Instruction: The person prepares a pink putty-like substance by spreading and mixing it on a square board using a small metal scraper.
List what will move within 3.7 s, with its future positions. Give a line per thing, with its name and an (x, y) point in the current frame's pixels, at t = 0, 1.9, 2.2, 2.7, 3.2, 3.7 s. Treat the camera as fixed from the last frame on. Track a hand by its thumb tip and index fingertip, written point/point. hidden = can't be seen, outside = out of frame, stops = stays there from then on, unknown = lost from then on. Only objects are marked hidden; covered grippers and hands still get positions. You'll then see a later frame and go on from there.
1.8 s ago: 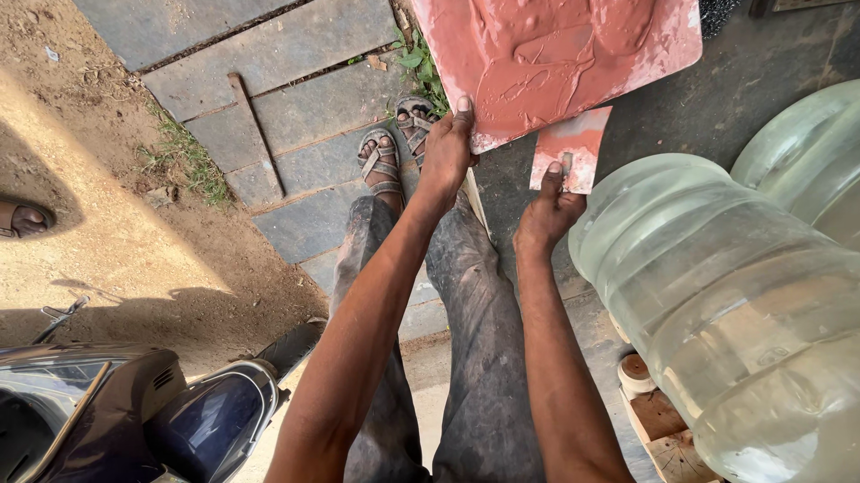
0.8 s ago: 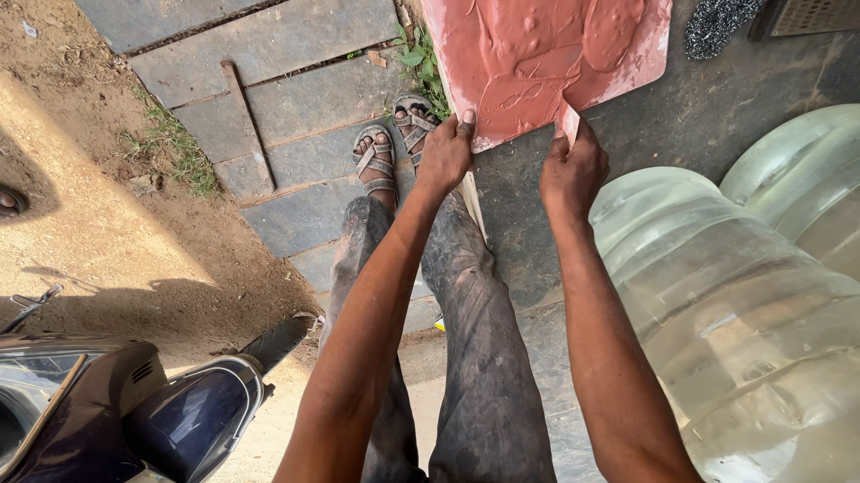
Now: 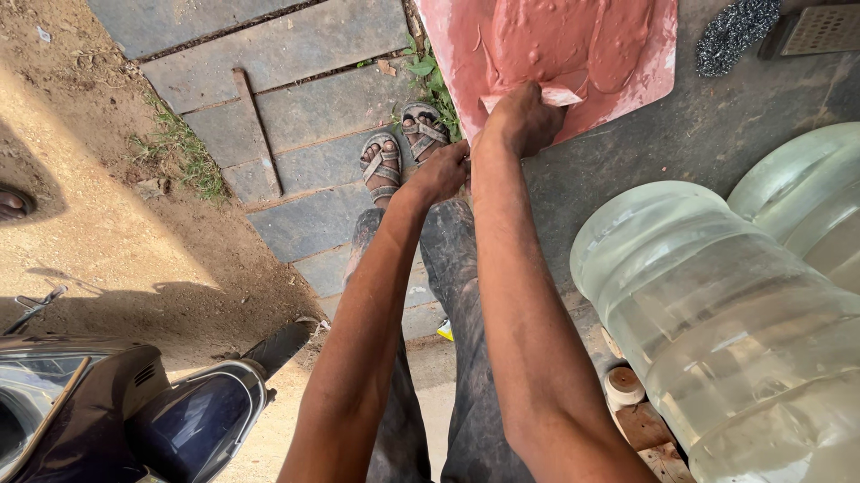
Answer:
small metal scraper: (537, 97) hidden hidden (561, 108) (546, 80) (608, 11)
left hand: (501, 141)/(500, 145) (500, 148)/(475, 128) (496, 145)/(475, 137) (497, 146)/(484, 139) (500, 146)/(483, 132) (499, 148)/(479, 120)

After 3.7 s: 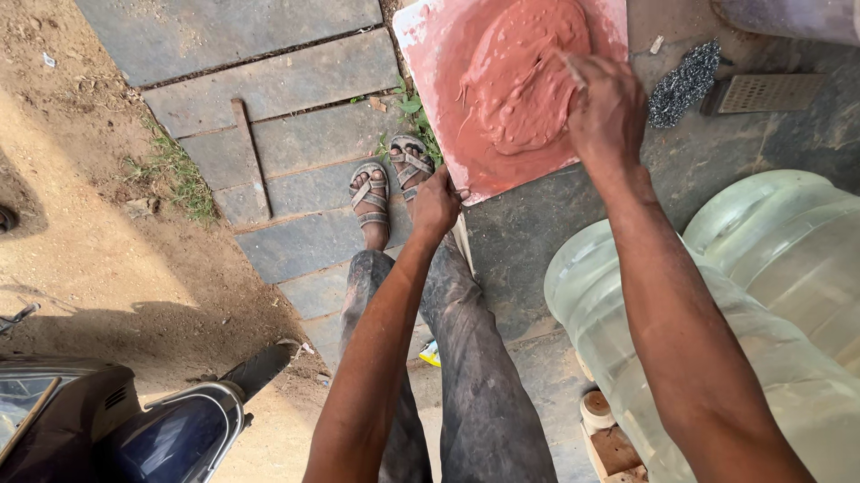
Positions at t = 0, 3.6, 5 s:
small metal scraper: (572, 70) (597, 31) (508, 171)
left hand: (479, 181)/(461, 155) (468, 181)/(457, 181) (457, 183)/(462, 177)
right hand: (560, 89)/(538, 61) (598, 29)/(583, 9) (492, 200)/(491, 161)

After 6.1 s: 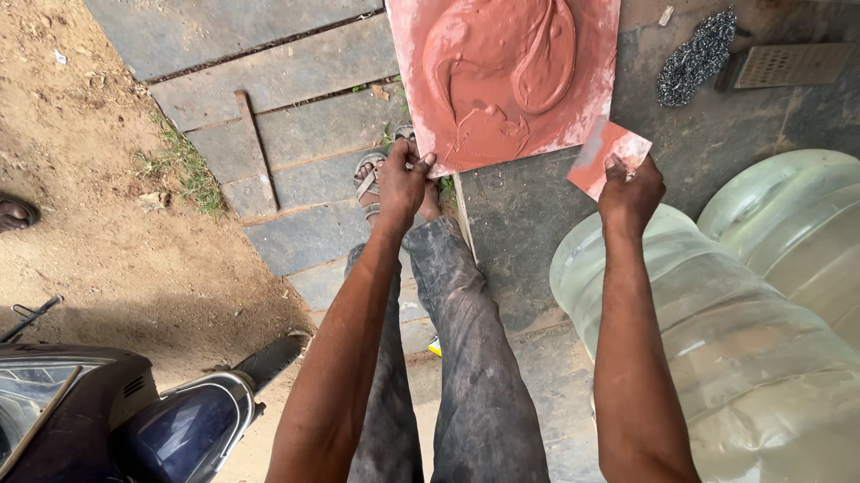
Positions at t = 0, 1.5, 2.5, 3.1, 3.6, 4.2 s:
square board with pink putty: (504, 56) (517, 84) (513, 82) (513, 80) (511, 73) (509, 80)
small metal scraper: (609, 158) (488, 151) (458, 165) (485, 158) (549, 174) (585, 152)
left hand: (440, 141)/(428, 145) (439, 166)/(457, 142) (431, 192)/(458, 140) (434, 188)/(449, 138) (433, 177)/(442, 140) (447, 163)/(445, 135)
right hand: (615, 146)/(626, 127) (476, 178)/(474, 138) (458, 179)/(461, 137) (469, 191)/(461, 154) (550, 173)/(553, 150) (606, 133)/(614, 115)

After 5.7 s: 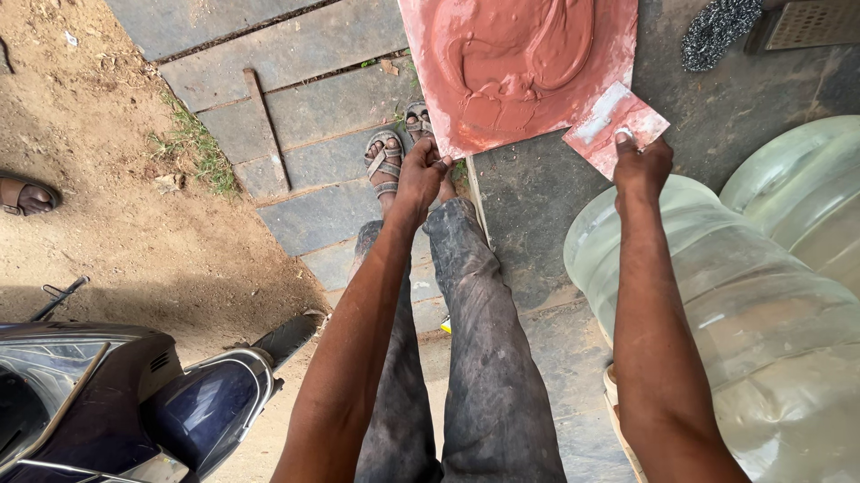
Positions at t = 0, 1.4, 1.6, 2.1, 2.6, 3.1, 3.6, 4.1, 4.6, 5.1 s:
square board with pink putty: (520, 46) (517, 45) (527, 37) (538, 47) (541, 48) (541, 52) (540, 60) (536, 51) (537, 62) (538, 65)
small metal scraper: (615, 130) (593, 105) (586, 118) (565, 144) (619, 122) (500, 139) (550, 112) (503, 173) (581, 179) (617, 121)
left hand: (461, 144)/(463, 131) (462, 139)/(466, 116) (459, 130)/(462, 103) (452, 119)/(460, 102) (452, 125)/(458, 112) (462, 141)/(470, 122) (468, 160)/(481, 142) (462, 170)/(476, 145) (461, 174)/(475, 146) (458, 151)/(465, 121)
right hand: (616, 115)/(630, 106) (583, 136)/(575, 94) (582, 139)/(570, 121) (574, 175)/(551, 154) (617, 132)/(616, 90) (511, 122)/(500, 140) (556, 100)/(576, 73) (505, 192)/(490, 165) (589, 159)/(600, 149) (613, 122)/(619, 73)

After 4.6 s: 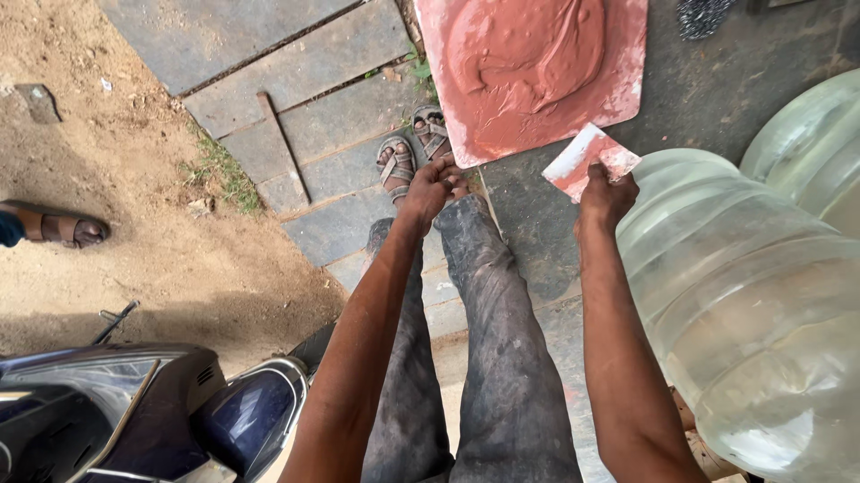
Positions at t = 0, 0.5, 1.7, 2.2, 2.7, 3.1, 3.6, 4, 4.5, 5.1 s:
small metal scraper: (590, 164) (620, 100) (673, 79) (675, 58) (668, 64) (643, 70) (518, 131) (527, 123) (509, 139) (497, 178)
left hand: (468, 171)/(479, 142) (463, 148)/(467, 118) (468, 150)/(472, 126) (468, 145)/(466, 130) (467, 147)/(467, 134) (467, 147)/(466, 131) (469, 144)/(472, 129) (472, 150)/(476, 128) (464, 162)/(478, 131) (466, 164)/(476, 136)
right hand: (595, 142)/(607, 131) (615, 102)/(616, 52) (676, 73)/(683, 35) (672, 55)/(678, 16) (669, 58)/(654, 30) (644, 80)/(635, 28) (517, 140)/(517, 92) (525, 152)/(526, 107) (510, 162)/(508, 121) (500, 194)/(486, 154)

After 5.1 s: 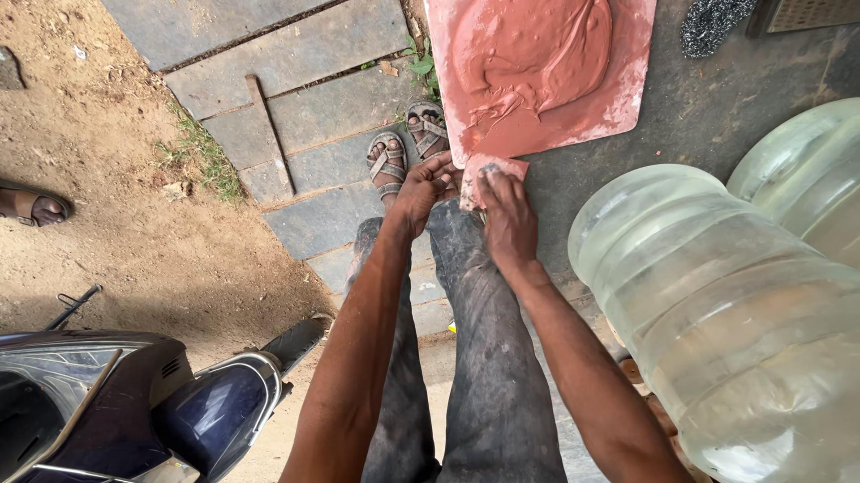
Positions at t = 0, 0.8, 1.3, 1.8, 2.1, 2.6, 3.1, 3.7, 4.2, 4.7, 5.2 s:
square board with pink putty: (540, 58) (525, 28) (509, 193) outside outside outside outside outside outside outside outside
small metal scraper: (492, 181) (612, 197) (621, 360) outside outside outside outside outside outside outside outside
left hand: (461, 165)/(473, 137) (476, 134)/(469, 94) (414, 295)/(418, 243) outside outside outside outside outside outside outside outside
right hand: (493, 197)/(482, 156) (616, 210)/(625, 177) (614, 400)/(635, 362) outside outside outside outside outside outside outside outside

